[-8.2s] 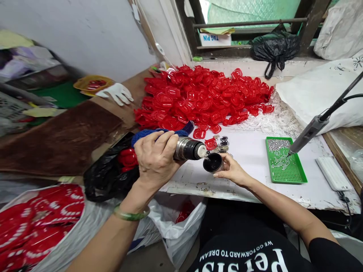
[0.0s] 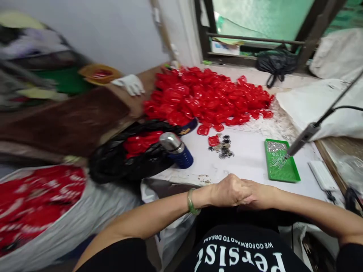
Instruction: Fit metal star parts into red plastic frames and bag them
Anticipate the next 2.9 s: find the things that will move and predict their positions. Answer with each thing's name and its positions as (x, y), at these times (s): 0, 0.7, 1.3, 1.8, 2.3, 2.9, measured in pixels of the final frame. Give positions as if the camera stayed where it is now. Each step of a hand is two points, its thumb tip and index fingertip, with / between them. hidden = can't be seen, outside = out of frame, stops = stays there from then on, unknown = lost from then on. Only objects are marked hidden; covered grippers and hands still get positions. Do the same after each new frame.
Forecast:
left hand: (253, 199)/(239, 201) (136, 133)/(136, 126) (143, 136)/(149, 137) (143, 117)/(140, 120) unknown
right hand: (238, 206)/(237, 206) (165, 122)/(161, 117) (180, 136)/(168, 123) (197, 132)/(195, 128) (209, 141)/(207, 144) (213, 150)/(208, 152)

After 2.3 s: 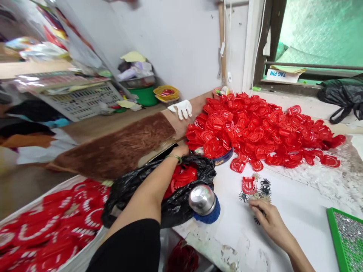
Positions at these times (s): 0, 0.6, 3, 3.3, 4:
right hand: (254, 207)/(248, 205) (255, 219)/(246, 217) (237, 137)/(239, 136) (232, 148)/(232, 142) (199, 218)/(204, 183)

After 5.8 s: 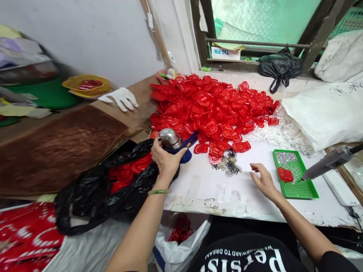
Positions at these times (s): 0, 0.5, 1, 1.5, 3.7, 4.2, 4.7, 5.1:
red plastic frame: hidden (224, 158) (221, 161) hidden hidden hidden (226, 154) (232, 155)
red plastic frame: (285, 175) (285, 175) (285, 175) (274, 166) (251, 156) stops
large white sack: (326, 113) (326, 113) (326, 113) (326, 113) hidden hidden (342, 109) (342, 109)
left hand: (184, 149)/(161, 140) (226, 162)/(222, 154) (220, 158)/(217, 153) (254, 167)/(249, 158) unknown
right hand: (253, 173)/(250, 165) (230, 171)/(230, 161) (259, 181)/(259, 170) (280, 168)/(274, 164) unknown

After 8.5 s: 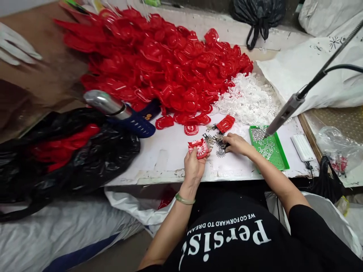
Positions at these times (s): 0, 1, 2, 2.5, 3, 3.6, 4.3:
red plastic frame: (198, 149) (227, 148) (235, 157) (245, 153) (239, 161) stops
white plastic star part: (200, 150) (227, 150) (235, 158) (244, 154) (238, 163) stops
dark metal star part: (222, 141) (226, 147) (234, 157) (245, 152) (239, 161) stops
gray electric screwdriver: (285, 114) (285, 114) (285, 114) (285, 114) (284, 126) (282, 142) (278, 146)
left hand: (198, 145)/(200, 144) (230, 149)/(228, 141) (241, 158)/(237, 155) (248, 155)/(246, 152) (243, 162)/(240, 160) stops
right hand: (227, 148)/(223, 142) (226, 142)/(226, 142) (274, 156)/(271, 153) (280, 152)/(281, 146) unknown

